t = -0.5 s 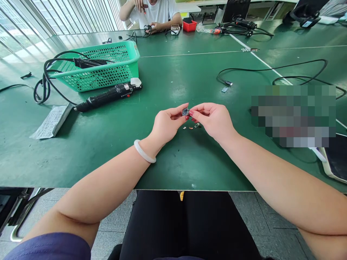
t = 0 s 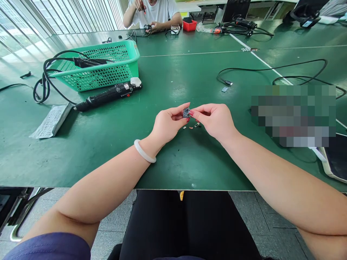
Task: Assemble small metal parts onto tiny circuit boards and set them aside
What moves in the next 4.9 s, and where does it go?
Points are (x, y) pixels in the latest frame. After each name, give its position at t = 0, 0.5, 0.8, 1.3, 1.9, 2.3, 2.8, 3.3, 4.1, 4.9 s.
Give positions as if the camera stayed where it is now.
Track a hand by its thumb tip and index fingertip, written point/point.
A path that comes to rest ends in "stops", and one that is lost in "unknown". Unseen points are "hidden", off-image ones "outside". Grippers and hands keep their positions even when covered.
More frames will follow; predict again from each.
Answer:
tiny blue circuit board: (186, 112) (186, 112) (186, 114) (179, 112) (184, 117) (186, 117) (185, 113) (185, 114) (184, 110) (185, 117)
left hand: (190, 121)/(190, 104) (191, 118)/(190, 108) (192, 118)/(190, 112) (181, 114)/(181, 110) (182, 115)/(183, 114) (186, 113)/(186, 111) (191, 115)/(186, 113) (191, 114)/(187, 112) (190, 114)/(187, 107) (185, 122)/(190, 118)
right hand: (189, 112)/(188, 115) (188, 113)/(189, 117) (186, 114)/(187, 117) (198, 124)/(198, 123) (195, 120)/(194, 120) (189, 117)/(189, 119) (189, 115)/(190, 118) (190, 115)/(190, 118) (191, 113)/(191, 112) (193, 112)/(188, 118)

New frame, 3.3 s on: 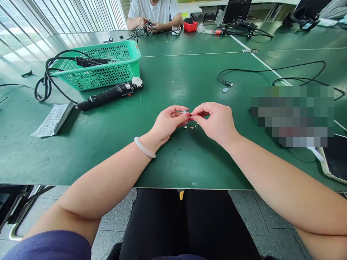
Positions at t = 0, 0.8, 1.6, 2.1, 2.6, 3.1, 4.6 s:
tiny blue circuit board: (186, 113) (185, 110) (186, 117) (188, 118) (177, 111) (185, 117) (185, 117)
small rectangular metal bracket: (197, 125) (197, 125) (197, 125) (197, 125) (197, 125) (197, 125) (194, 118)
left hand: (191, 114)/(188, 111) (191, 113)/(188, 107) (186, 122)/(191, 118) (191, 122)/(194, 121) (179, 114)/(182, 109) (187, 121)/(189, 115) (187, 122)/(189, 116)
right hand: (191, 115)/(191, 118) (192, 113)/(192, 111) (194, 111)/(189, 117) (197, 110)/(188, 118) (191, 126)/(189, 126) (193, 116)/(191, 119) (200, 114)/(193, 119)

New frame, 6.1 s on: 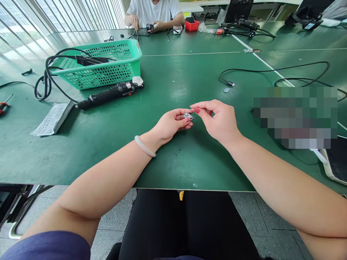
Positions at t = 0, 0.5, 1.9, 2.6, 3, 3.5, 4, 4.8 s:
tiny blue circuit board: (188, 116) (186, 113) (183, 116) (184, 116) (183, 115) (184, 116) (181, 113) (99, 131)
left hand: (190, 120)/(193, 114) (189, 116)/(188, 111) (182, 120)/(182, 116) (183, 121)/(182, 116) (182, 120)/(182, 115) (183, 120)/(182, 115) (188, 113)/(188, 113) (102, 132)/(103, 127)
right hand: (196, 109)/(190, 109) (187, 117)/(188, 114) (188, 118)/(183, 117) (188, 118)/(183, 116) (187, 118)/(183, 116) (188, 118)/(183, 115) (186, 120)/(187, 120) (188, 115)/(188, 114)

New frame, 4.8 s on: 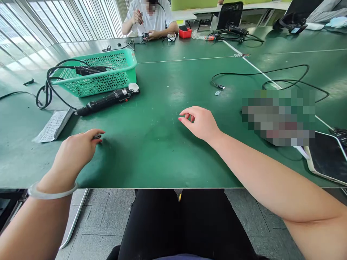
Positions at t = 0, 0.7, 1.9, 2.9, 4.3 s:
tiny blue circuit board: (97, 136) (101, 143) (162, 112) (175, 114) (179, 116)
left hand: (101, 137)/(101, 133) (101, 141)/(100, 139) (167, 112)/(167, 109) (176, 117)/(180, 109) (182, 119)/(185, 111)
right hand: (180, 119)/(180, 118) (183, 117)/(182, 119) (185, 118)/(183, 121) (186, 115)/(184, 114) (180, 117)/(182, 119)

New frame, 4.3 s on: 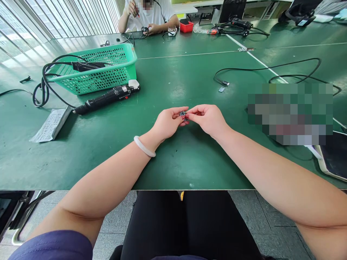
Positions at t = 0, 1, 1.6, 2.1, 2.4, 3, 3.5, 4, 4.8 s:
tiny blue circuit board: (183, 113) (175, 110) (181, 112) (183, 114) (181, 113) (169, 99) (174, 107) (173, 106) (181, 110)
left hand: (185, 117)/(189, 109) (176, 111)/(179, 107) (184, 115)/(182, 110) (189, 119)/(184, 111) (187, 116)/(181, 110) (170, 103)/(167, 99) (173, 107)/(172, 103) (171, 105)/(172, 103) (179, 111)/(184, 108)
right hand: (184, 115)/(185, 116) (187, 120)/(185, 123) (187, 112)/(185, 113) (187, 112)/(181, 114) (186, 113)/(180, 115) (189, 109)/(183, 108) (179, 119)/(178, 121) (182, 115)/(179, 119) (188, 107)/(184, 112)

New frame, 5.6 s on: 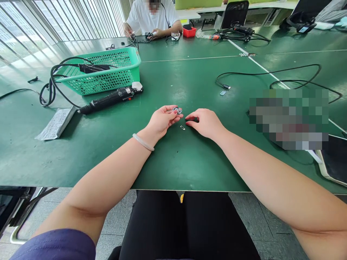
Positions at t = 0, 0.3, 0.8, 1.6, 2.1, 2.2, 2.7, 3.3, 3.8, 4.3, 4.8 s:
tiny blue circuit board: (178, 110) (178, 111) (180, 114) (185, 114) (185, 113) (185, 113) (184, 113) (183, 112) (185, 113) (179, 111) (180, 112)
left hand: (177, 112)/(176, 108) (178, 113)/(177, 109) (181, 114)/(180, 110) (190, 115)/(184, 113) (193, 116)/(183, 112) (193, 116)/(183, 112) (191, 119)/(183, 113) (189, 116)/(182, 111) (188, 120)/(182, 112) (182, 116)/(177, 110) (183, 117)/(178, 111)
right hand: (187, 121)/(185, 120) (192, 119)/(187, 122) (193, 116)/(189, 117) (188, 113)/(189, 114) (190, 112)/(189, 114) (191, 112)/(189, 113) (190, 111)/(186, 117) (189, 113)/(184, 115) (189, 114)/(187, 109) (185, 124)/(186, 120) (183, 122)/(191, 131)

